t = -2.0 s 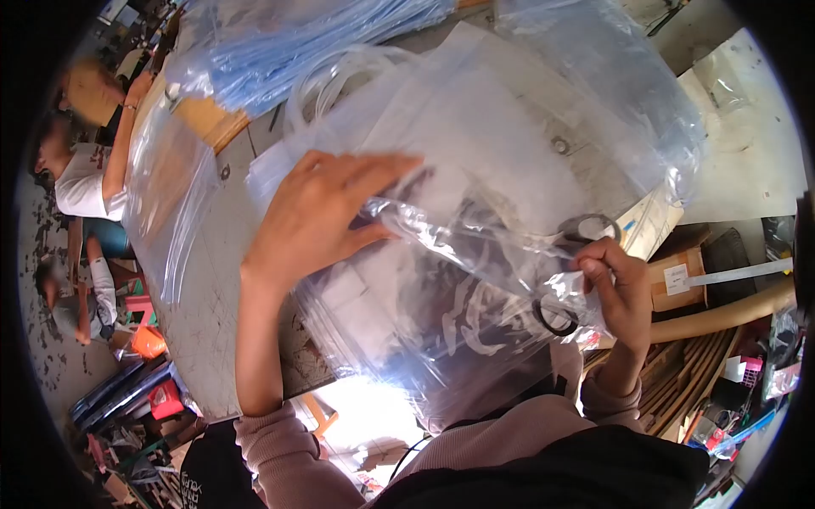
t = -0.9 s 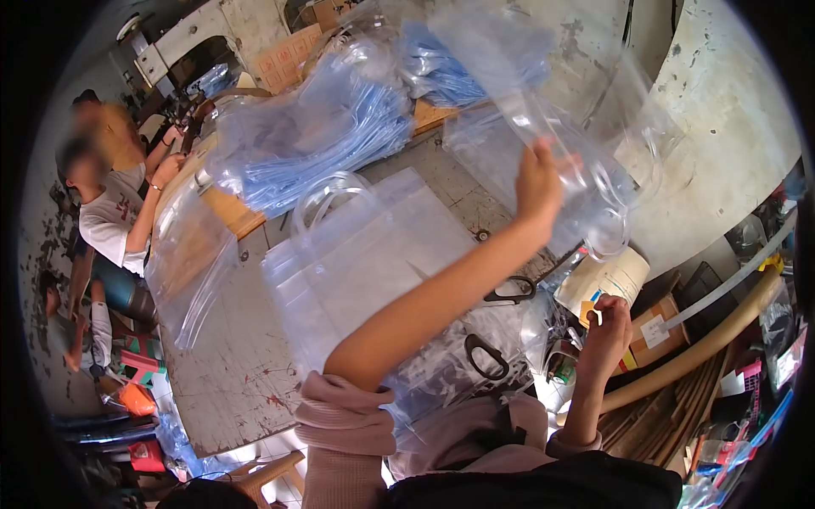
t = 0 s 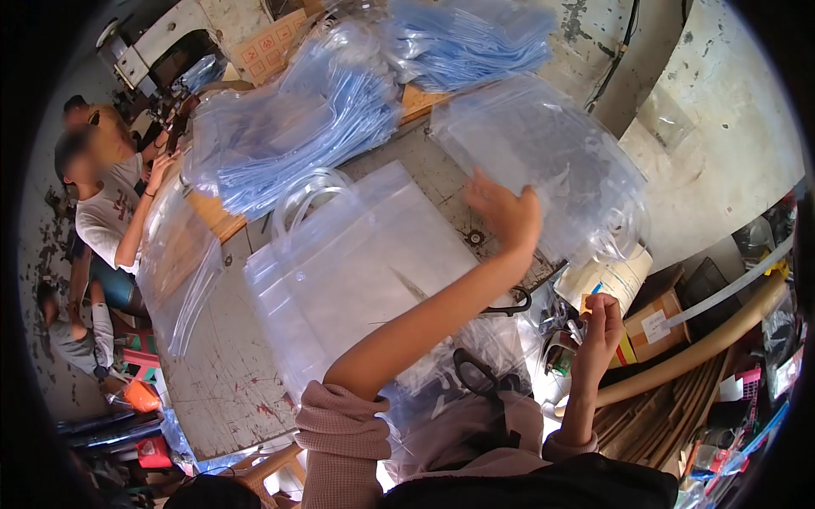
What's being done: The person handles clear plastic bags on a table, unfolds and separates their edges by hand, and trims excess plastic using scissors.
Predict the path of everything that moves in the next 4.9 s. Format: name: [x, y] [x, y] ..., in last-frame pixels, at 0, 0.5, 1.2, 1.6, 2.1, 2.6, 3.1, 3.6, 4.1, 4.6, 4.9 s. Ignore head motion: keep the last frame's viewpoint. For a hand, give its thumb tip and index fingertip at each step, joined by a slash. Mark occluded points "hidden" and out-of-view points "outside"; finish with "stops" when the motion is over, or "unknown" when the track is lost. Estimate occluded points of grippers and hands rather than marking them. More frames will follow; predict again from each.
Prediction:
black-handled scissors: [452, 323] [452, 323] [491, 248] [512, 229] [499, 228] stops
clear plastic bag with handles: [376, 280] [376, 280] [376, 280] [376, 280] [376, 280] [340, 302] [332, 293] [347, 283] [277, 279] [392, 309] [370, 299]
left hand: [519, 192]/[475, 175] [515, 199]/[514, 176] [396, 348]/[383, 280] [380, 321]/[372, 264] [400, 447]/[406, 393] [347, 355]/[369, 352] [349, 370]/[361, 335] [268, 362]/[283, 342] [92, 323]/[95, 280] [423, 382]/[455, 354] [446, 376]/[473, 353]
right hand: [598, 302]/[588, 305] [577, 308]/[577, 295] [496, 283]/[509, 236] [526, 252]/[535, 219] [522, 358]/[501, 339] [499, 268]/[498, 284] [499, 263]/[498, 281] [534, 322]/[530, 251] [458, 307]/[449, 283] [490, 335]/[465, 318] [474, 325]/[450, 315]

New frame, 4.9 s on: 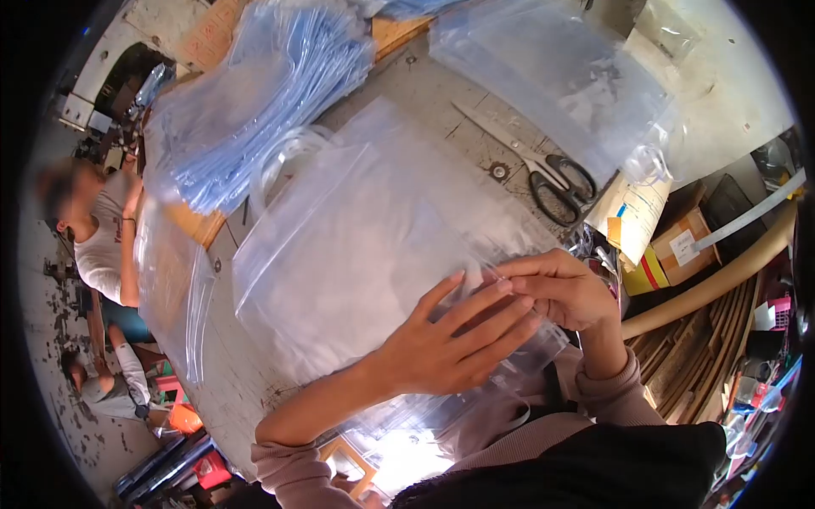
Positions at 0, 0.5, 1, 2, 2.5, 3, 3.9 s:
clear plastic bag with handles: [382, 286] [368, 269] [365, 263] [365, 260] [365, 260] [410, 250] [402, 253]
left hand: [494, 352]/[525, 320] [476, 331]/[509, 308] [455, 329]/[487, 290] [437, 322]/[438, 322] [440, 303]/[437, 314] [394, 382]/[455, 315] [375, 323]/[394, 306]
right hand: [519, 284]/[487, 275] [515, 296]/[488, 286] [519, 298]/[492, 300] [512, 307]/[529, 320] [567, 361]/[532, 315] [594, 134]/[594, 105] [497, 307]/[493, 310]

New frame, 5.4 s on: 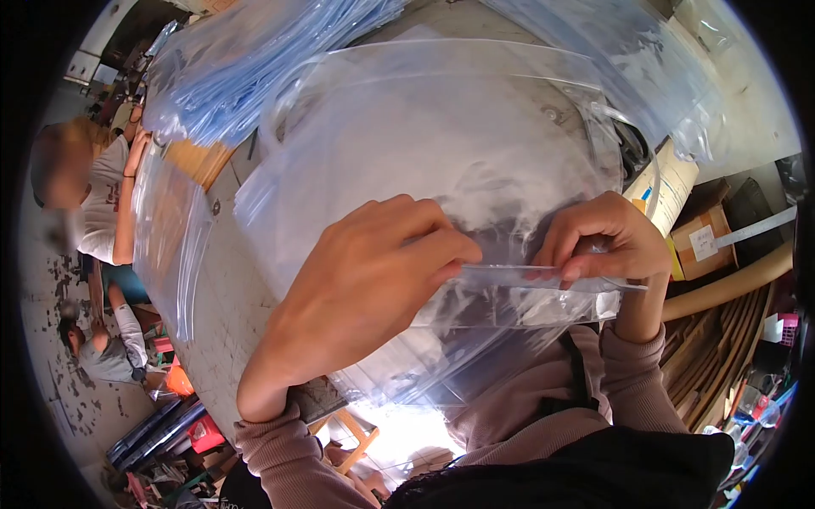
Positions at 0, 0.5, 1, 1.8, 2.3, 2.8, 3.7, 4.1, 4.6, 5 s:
black-handled scissors: [605, 117] [605, 117] [605, 117] [605, 117] [605, 117] [605, 117] [641, 143] [636, 281] [601, 304] [582, 296]
clear plastic bag with handles: [452, 185] [471, 182] [476, 245] [378, 317] [348, 308] [363, 307] [375, 324] [365, 320] [362, 299] [352, 293]
left hand: [444, 277]/[465, 260] [432, 265]/[469, 231] [392, 405]/[407, 388] [515, 253]/[556, 206] [453, 246]/[455, 244] [478, 268]/[465, 265] [475, 284]/[476, 273] [500, 350]/[508, 327] [521, 367]/[546, 346] [529, 385]/[539, 363]
right hand: [563, 275]/[563, 270] [574, 219]/[562, 256] [687, 213]/[656, 213] [561, 324]/[566, 312] [490, 327]/[494, 308] [556, 281]/[554, 275] [673, 210]/[648, 137] [609, 368]/[619, 299] [582, 377]/[592, 328] [572, 363]/[581, 319]

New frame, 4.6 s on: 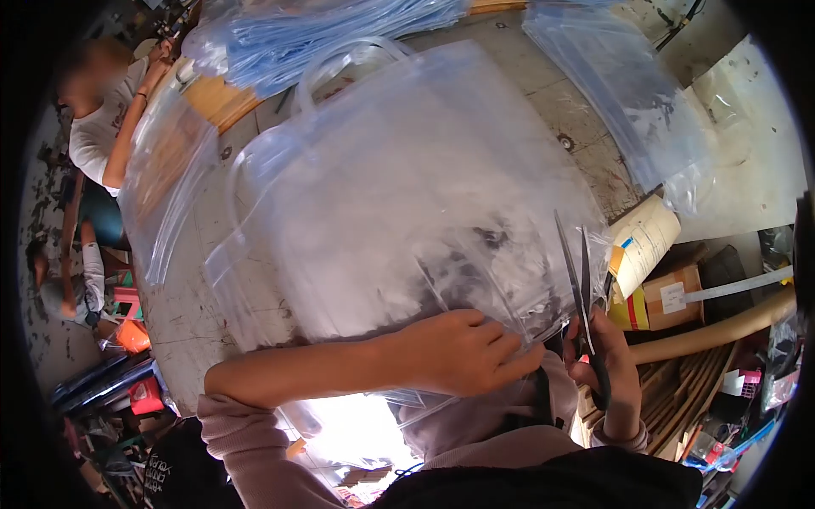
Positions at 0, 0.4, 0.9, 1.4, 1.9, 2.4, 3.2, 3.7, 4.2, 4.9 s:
black-handled scissors: [585, 312] [568, 303] [561, 301] [563, 305] [601, 165] [595, 162] stops
clear plastic bag with handles: [363, 267] [358, 263] [358, 261] [356, 261] [360, 268] [379, 288] [524, 84] [587, 79] [622, 98] [622, 98]
left hand: [503, 362]/[531, 343] [510, 379]/[524, 357] [510, 374]/[525, 358] [511, 378]/[518, 362] [495, 388]/[499, 394] [513, 426]/[518, 423] [526, 440]/[546, 422] [536, 207]/[545, 149] [534, 203]/[543, 146] [538, 238]/[549, 202]
right hand: [560, 377]/[572, 335] [551, 364]/[562, 327] [545, 362]/[558, 323] [557, 366]/[563, 318] [615, 201]/[628, 180] [560, 236]/[569, 156] [727, 86]/[732, 80] [690, 148]/[693, 143] [685, 153]/[687, 155] [579, 273]/[603, 242]

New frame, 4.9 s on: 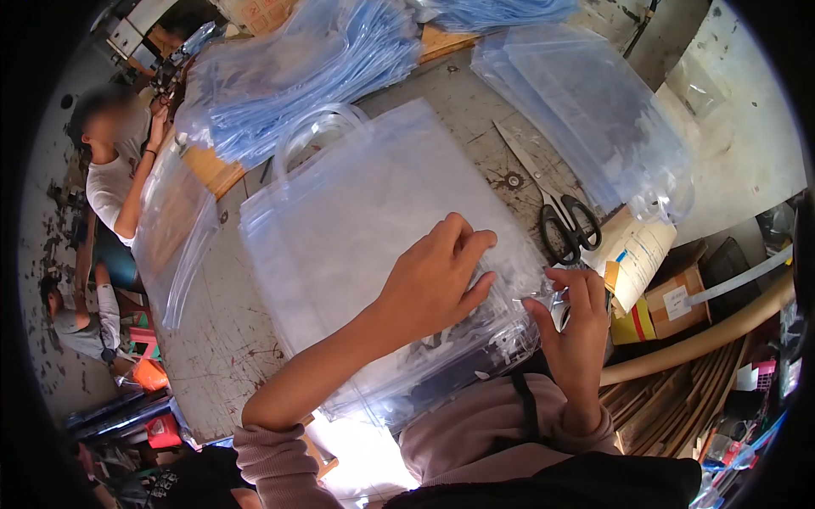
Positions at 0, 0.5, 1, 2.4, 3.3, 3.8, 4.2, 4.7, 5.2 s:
clear plastic bag with handles: [395, 261] [386, 255] [384, 246] [384, 256] [318, 268] [385, 300] [379, 282] [380, 277] [383, 268]
left hand: [485, 279]/[490, 245] [468, 235]/[455, 249] [451, 240]/[440, 266] [410, 213]/[389, 187] [232, 256]/[265, 243] [171, 289]/[187, 278] [426, 321]/[418, 302] [455, 232]/[450, 263] [425, 224]/[429, 237]
right hand: [532, 306]/[553, 274] [491, 333]/[492, 313] [510, 254]/[521, 206] [489, 236]/[470, 189] [539, 221]/[471, 196] [546, 201]/[469, 202] [497, 226]/[459, 186] [457, 246]/[437, 203] [461, 232]/[450, 214]

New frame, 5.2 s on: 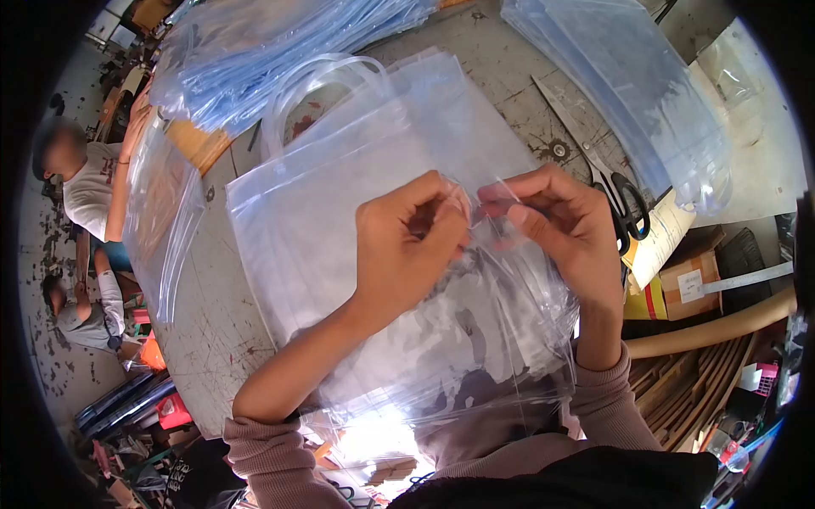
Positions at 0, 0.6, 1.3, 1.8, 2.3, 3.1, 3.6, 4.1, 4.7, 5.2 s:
clear plastic bag with handles: [401, 255] [399, 264] [390, 271] [390, 267] [396, 274] [692, 56] [640, 89] stops
left hand: [458, 203]/[463, 220] [419, 193]/[406, 225] [416, 188]/[412, 229] [418, 183]/[412, 231] [452, 180]/[454, 239] [316, 137]/[313, 146] [328, 148]/[318, 154] [330, 146]/[321, 151] [461, 240]/[450, 205] [494, 282]/[543, 230]
right hand: [506, 216]/[491, 191] [532, 187]/[516, 197] [533, 179]/[515, 195] [531, 180]/[517, 193] [511, 202]/[502, 201] [728, 119]/[728, 116] [611, 52]/[585, 53] [599, 311]/[603, 286] [557, 319]/[593, 261] [540, 315]/[539, 290]

